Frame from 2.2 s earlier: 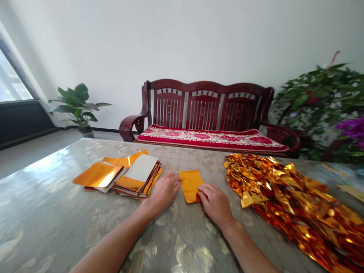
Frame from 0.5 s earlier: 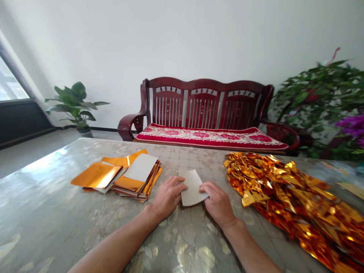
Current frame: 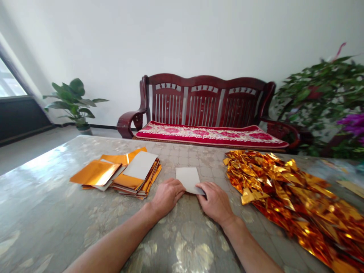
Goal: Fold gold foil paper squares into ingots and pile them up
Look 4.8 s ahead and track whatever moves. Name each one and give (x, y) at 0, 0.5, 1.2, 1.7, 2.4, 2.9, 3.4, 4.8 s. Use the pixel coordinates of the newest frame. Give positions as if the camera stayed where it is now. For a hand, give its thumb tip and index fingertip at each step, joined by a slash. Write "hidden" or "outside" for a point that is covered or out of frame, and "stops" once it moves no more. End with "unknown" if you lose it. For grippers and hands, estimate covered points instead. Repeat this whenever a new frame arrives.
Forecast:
left hand: (185, 191)/(186, 194) (184, 189)/(184, 192) (182, 186)/(180, 191) (181, 185)/(177, 191) (181, 186)/(176, 190) (181, 185)/(176, 190) (181, 185)/(175, 189) (184, 198)/(185, 198)
right hand: (201, 193)/(196, 188) (197, 191)/(197, 192) (198, 185)/(199, 191) (198, 186)/(202, 193) (199, 187)/(203, 193) (199, 187)/(204, 193) (200, 187)/(204, 193) (194, 193)/(190, 194)

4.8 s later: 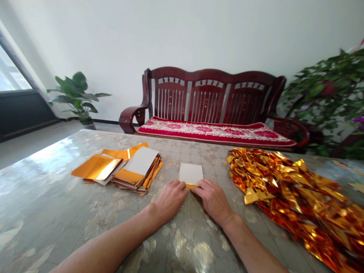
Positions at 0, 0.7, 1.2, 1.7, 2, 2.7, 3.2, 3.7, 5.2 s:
gold foil paper square with white back: (191, 175) (187, 174) (182, 178) (189, 175) (189, 176) (192, 180) stops
left hand: (185, 195)/(186, 195) (180, 194)/(181, 195) (188, 198)/(191, 200) (190, 194)/(198, 188) (189, 189)/(190, 187) (184, 186)/(183, 191) (183, 184)/(178, 189) (182, 184)/(178, 187) (186, 196)/(188, 195)
right hand: (195, 191)/(191, 191) (218, 186)/(211, 188) (197, 185)/(197, 183) (205, 180)/(200, 176) (196, 185)/(193, 184) (200, 188)/(198, 192) (203, 186)/(202, 190) (203, 186)/(202, 189) (197, 190)/(193, 190)

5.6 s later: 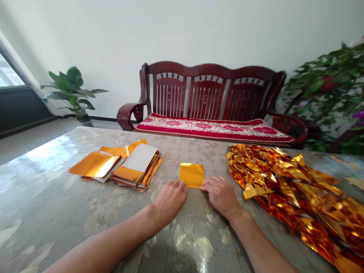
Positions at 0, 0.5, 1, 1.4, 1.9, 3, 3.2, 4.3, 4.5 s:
gold foil paper square with white back: (192, 175) (189, 176) (192, 177) (186, 182) (188, 189) (191, 181) (192, 180) (193, 177) (193, 177)
left hand: (183, 195)/(185, 194) (184, 196)/(185, 198) (189, 195)/(189, 198) (190, 185)/(196, 173) (186, 180)/(190, 181) (188, 186)/(192, 184) (189, 186)/(193, 184) (188, 187)/(184, 190) (187, 185)/(183, 190)
right hand: (206, 185)/(201, 191) (210, 184)/(205, 184) (207, 180)/(207, 180) (201, 183)/(198, 179) (198, 185)/(196, 176) (201, 182)/(199, 185) (201, 182)/(201, 186) (199, 187)/(197, 189) (199, 187)/(199, 189)

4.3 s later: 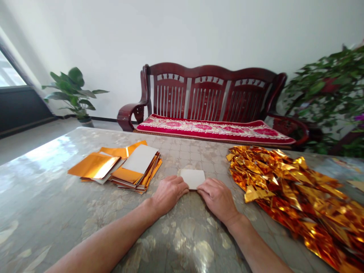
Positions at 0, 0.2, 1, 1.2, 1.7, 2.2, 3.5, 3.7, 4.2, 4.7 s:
left hand: (188, 189)/(184, 192) (187, 187)/(183, 192) (184, 183)/(182, 185) (182, 181)/(181, 183) (184, 182)/(189, 183) (188, 194)/(190, 192) (184, 199)/(189, 193) (184, 199)/(189, 192) (182, 188)/(189, 183) (179, 186)/(191, 180)
right hand: (199, 189)/(198, 191) (199, 189)/(199, 191) (201, 185)/(201, 187) (200, 185)/(201, 187) (201, 186)/(201, 187) (201, 185)/(201, 184) (202, 187)/(204, 186) (207, 186)/(206, 183) (200, 191)/(198, 194) (203, 189)/(193, 187)

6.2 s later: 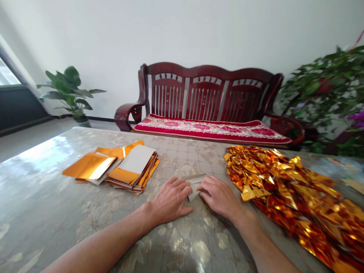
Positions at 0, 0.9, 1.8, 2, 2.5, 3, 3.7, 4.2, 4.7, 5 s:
left hand: (192, 207)/(190, 196) (184, 184)/(183, 189) (184, 183)/(180, 186) (184, 181)/(180, 184) (183, 180)/(179, 183) (182, 180)/(178, 183) (182, 180)/(178, 179) (187, 192)/(193, 188) (185, 195)/(192, 186) (182, 195)/(189, 186)
right hand: (201, 193)/(199, 193) (201, 181)/(199, 185) (203, 180)/(203, 185) (204, 181)/(204, 185) (204, 180)/(204, 185) (204, 181)/(204, 185) (204, 181)/(204, 185) (205, 180)/(205, 184) (196, 183)/(198, 184) (202, 182)/(206, 183)

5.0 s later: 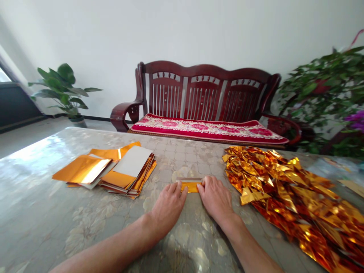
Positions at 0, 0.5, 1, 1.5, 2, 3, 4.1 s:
gold foil paper square with white back: (191, 185) (191, 183) (190, 183) (189, 178) (188, 177) (186, 178) (185, 177)
left hand: (180, 199)/(187, 189) (181, 197)/(188, 194) (179, 189)/(186, 191) (181, 189)/(187, 188) (183, 187)/(185, 189) (174, 184)/(183, 185) (174, 182)/(180, 185)
right hand: (201, 185)/(205, 186) (197, 189)/(196, 191) (191, 191)/(191, 192) (192, 186)/(193, 189) (189, 186)/(191, 188) (189, 182)/(191, 185) (190, 181)/(192, 184)

